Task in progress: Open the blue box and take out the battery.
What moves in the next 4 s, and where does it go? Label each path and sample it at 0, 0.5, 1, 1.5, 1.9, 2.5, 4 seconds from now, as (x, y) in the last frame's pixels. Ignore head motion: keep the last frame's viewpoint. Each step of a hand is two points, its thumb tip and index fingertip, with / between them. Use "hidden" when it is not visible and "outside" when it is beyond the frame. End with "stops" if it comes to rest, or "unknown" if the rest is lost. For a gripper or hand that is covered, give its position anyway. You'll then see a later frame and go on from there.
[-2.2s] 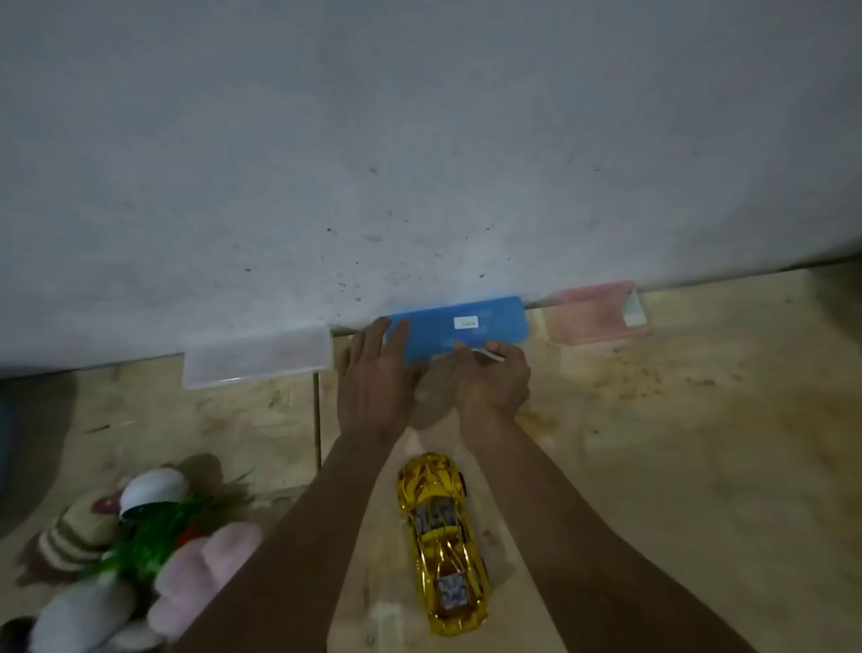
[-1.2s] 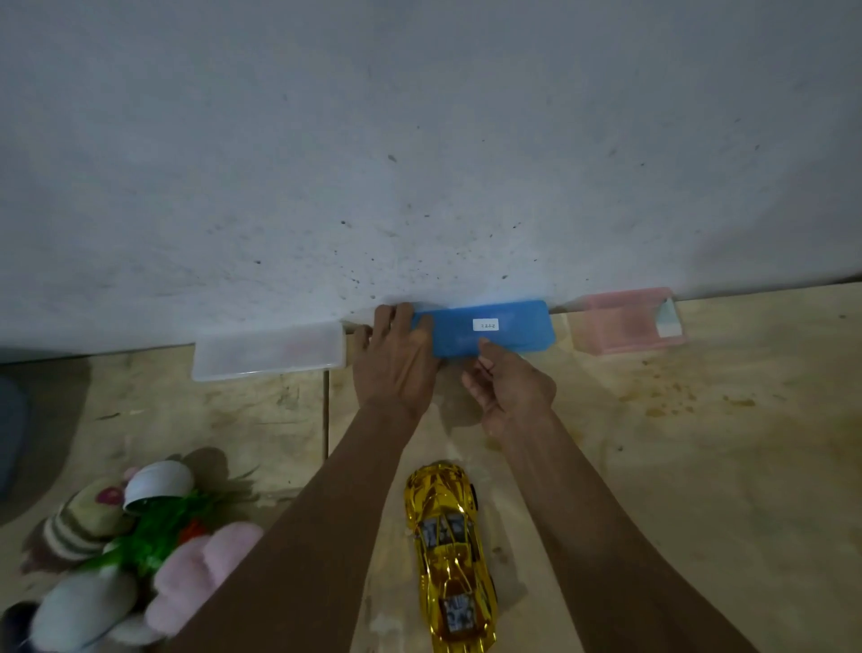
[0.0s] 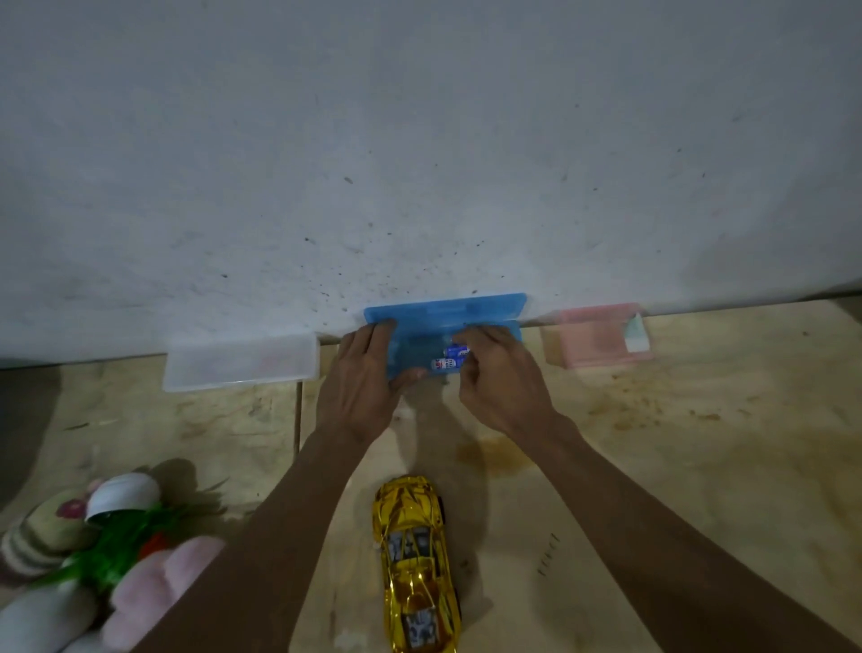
bunch of blue batteries: (453, 355) (453, 352) (454, 349) (455, 346) (457, 398) (457, 407) (471, 410)
left hand: (419, 369)/(388, 325) (412, 384)/(387, 329) (407, 385)/(385, 331) (410, 386)/(386, 332) (393, 379)/(385, 329) (408, 381)/(385, 331) (401, 380)/(392, 351)
right hand: (474, 361)/(460, 341) (435, 357)/(448, 358) (423, 364)/(455, 358) (432, 341)/(464, 344) (430, 384)/(452, 389) (437, 400)/(460, 389) (477, 359)/(482, 346)

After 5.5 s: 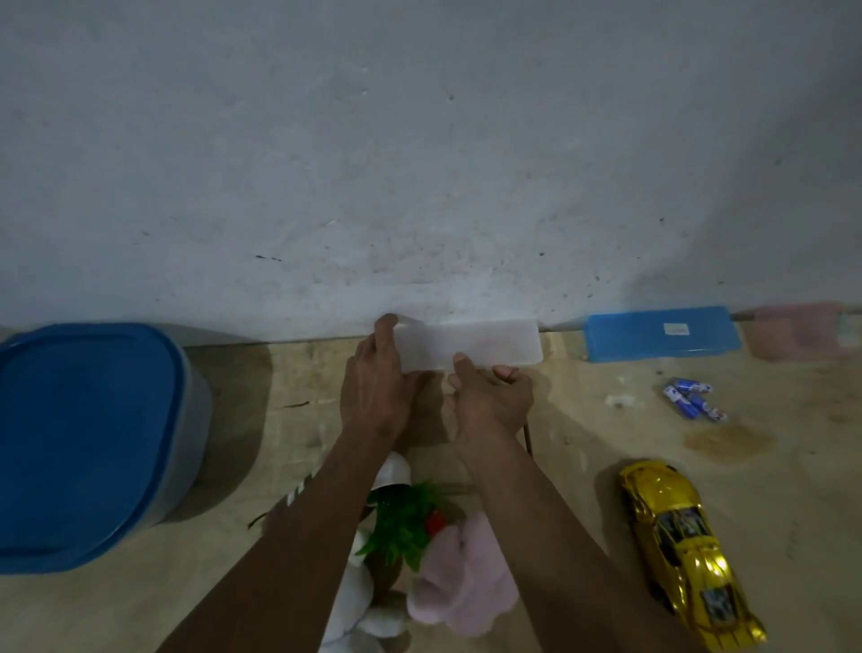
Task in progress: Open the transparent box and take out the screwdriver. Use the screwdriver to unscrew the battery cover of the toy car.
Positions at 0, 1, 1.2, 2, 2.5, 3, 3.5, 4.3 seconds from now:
transparent plastic box: (467, 345) (448, 351) (459, 352) (461, 351) (470, 351) stops
red and clear screwdriver: hidden (457, 365) (457, 365) (457, 336) (721, 388) outside outside hidden
gold toy car: (687, 552) (687, 552) (687, 552) (687, 552) (687, 552) (687, 552) (747, 565) outside
left hand: (433, 355)/(400, 324) (410, 387)/(405, 377) (426, 402)/(411, 389) (431, 390)/(402, 337) (536, 400)/(486, 357) (786, 552)/(719, 484) (795, 580)/(744, 490) outside
right hand: (451, 355)/(485, 366) (488, 348)/(483, 326) (475, 359)/(463, 343) (459, 338)/(457, 336) (706, 329)/(704, 301) outside outside outside

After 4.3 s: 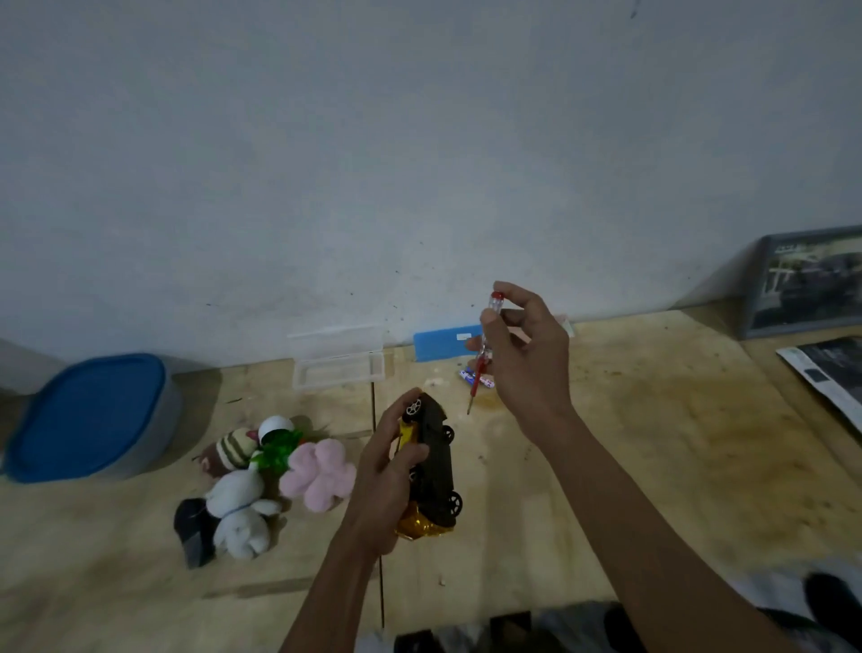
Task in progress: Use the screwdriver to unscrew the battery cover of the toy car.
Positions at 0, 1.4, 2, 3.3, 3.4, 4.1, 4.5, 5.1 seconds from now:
red and clear screwdriver: (483, 350) (564, 277) (553, 247) (540, 252) (540, 250) (540, 261) (558, 263) (557, 266)
gold toy car: (427, 466) (492, 389) (478, 344) (486, 356) (487, 358) (493, 371) (497, 375) (499, 379)
black battery cover: (434, 466) (492, 385) (478, 341) (485, 352) (487, 355) (492, 367) (497, 371) (499, 375)
left hand: (429, 451)/(425, 391) (529, 433)/(488, 323) (519, 391)/(471, 282) (524, 405)/(478, 293) (527, 408)/(478, 295) (536, 421)/(484, 300) (541, 425)/(490, 301) (543, 435)/(492, 308)
right hand: (492, 311)/(494, 287) (554, 261)/(597, 209) (541, 239)/(586, 186) (511, 260)/(542, 189) (521, 260)/(545, 182) (520, 271)/(532, 183) (532, 275)/(555, 183) (531, 271)/(555, 178)

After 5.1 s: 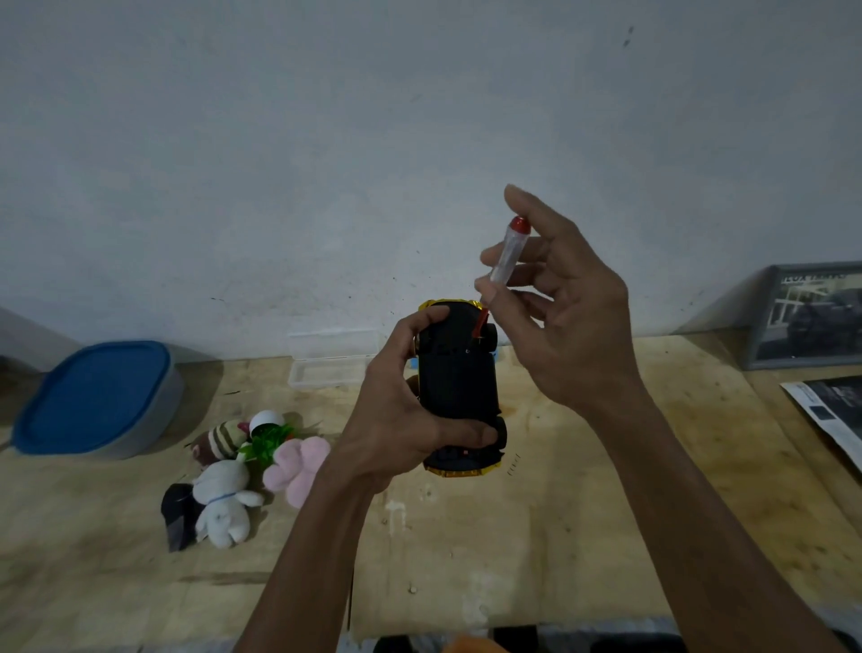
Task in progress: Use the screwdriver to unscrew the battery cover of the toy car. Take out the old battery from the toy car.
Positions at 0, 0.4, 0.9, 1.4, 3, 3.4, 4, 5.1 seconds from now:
red and clear screwdriver: (497, 279) (499, 278) (492, 340) (486, 346) (474, 440) (468, 453) (475, 449) (495, 477)
gold toy car: (459, 386) (461, 387) (454, 389) (455, 397) (391, 450) (399, 447) (399, 445) (388, 442)
black battery cover: (459, 382) (461, 382) (454, 385) (453, 391) (451, 467) (449, 477) stops
left hand: (496, 444)/(459, 317) (499, 443)/(460, 316) (490, 443)/(453, 317) (489, 448)/(452, 323) (413, 480)/(382, 408) (422, 474)/(390, 406) (423, 474)/(391, 402) (408, 479)/(384, 392)
right hand: (490, 283)/(514, 196) (490, 276)/(509, 202) (467, 346)/(441, 333) (462, 358)/(441, 354) (458, 452)/(456, 452) (456, 456)/(455, 452) (472, 449)/(470, 458) (484, 457)/(491, 462)

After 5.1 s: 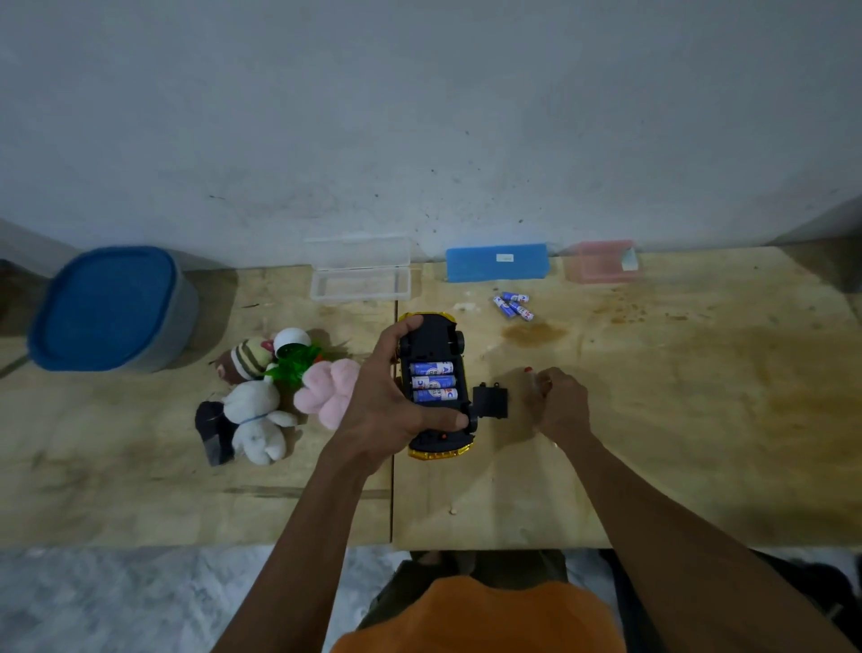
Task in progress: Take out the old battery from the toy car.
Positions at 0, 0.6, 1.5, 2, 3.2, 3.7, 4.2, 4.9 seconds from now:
red and clear screwdriver: (540, 404) hidden hidden hidden hidden (547, 425) stops
gold toy car: (436, 385) (424, 369) (439, 369) (414, 359) (435, 378) (420, 383) (414, 377) (391, 341)
blue AA battery: (432, 368) (425, 348) (437, 337) hidden hidden hidden (471, 327) (459, 350)
blue AA battery: (434, 381) (426, 363) (432, 363) (408, 352) hidden (421, 380) (473, 368) hidden
blue AA battery: (435, 394) (429, 379) (433, 377) (413, 366) hidden hidden (418, 384) (397, 350)
left hand: (461, 428)/(430, 325) (452, 414)/(429, 303) (454, 400)/(441, 309) (443, 404)/(411, 290) (450, 413)/(430, 308) (447, 427)/(418, 303) (441, 427)/(414, 300) (428, 388)/(381, 273)
right hand: (531, 385)/(537, 389) (457, 350)/(448, 333) (425, 341)/(435, 335) (418, 331)/(404, 328) (412, 373)/(411, 371) (401, 381)/(398, 379) (469, 292)/(446, 309) (427, 342)/(413, 340)

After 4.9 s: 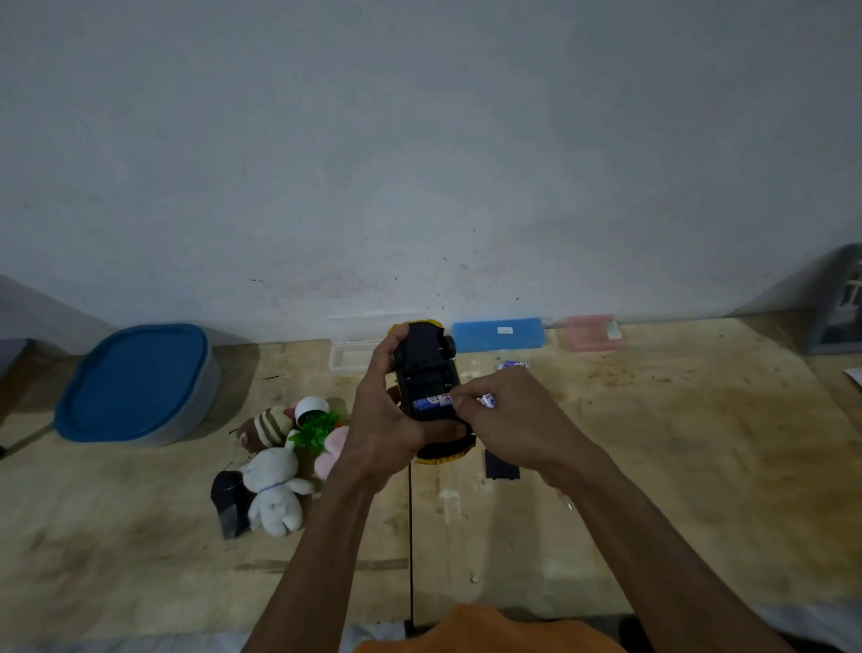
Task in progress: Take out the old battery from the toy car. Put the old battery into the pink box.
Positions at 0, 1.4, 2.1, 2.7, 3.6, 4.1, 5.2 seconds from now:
gold toy car: (431, 390) (420, 436) (459, 463) (451, 466) (439, 468) stops
blue AA battery: (486, 400) (487, 409) (541, 453) (535, 451) (661, 404) (613, 379) (631, 331)
blue AA battery: hidden (500, 445) (543, 462) (537, 459) hidden hidden (639, 339)
blue AA battery: (432, 401) (493, 422) (539, 456) (532, 454) hidden hidden (630, 338)
left hand: (461, 434)/(418, 336) (443, 484)/(404, 382) (489, 498)/(454, 421) (475, 499)/(441, 418) (589, 382)/(572, 359) (597, 344)/(580, 323) (608, 345)/(580, 321)
right hand: (459, 393)/(444, 393) (480, 384)/(464, 386) (537, 399)/(528, 415) (533, 398)/(520, 414) (645, 353)/(642, 375) (604, 346)/(598, 350) (626, 320)/(613, 317)

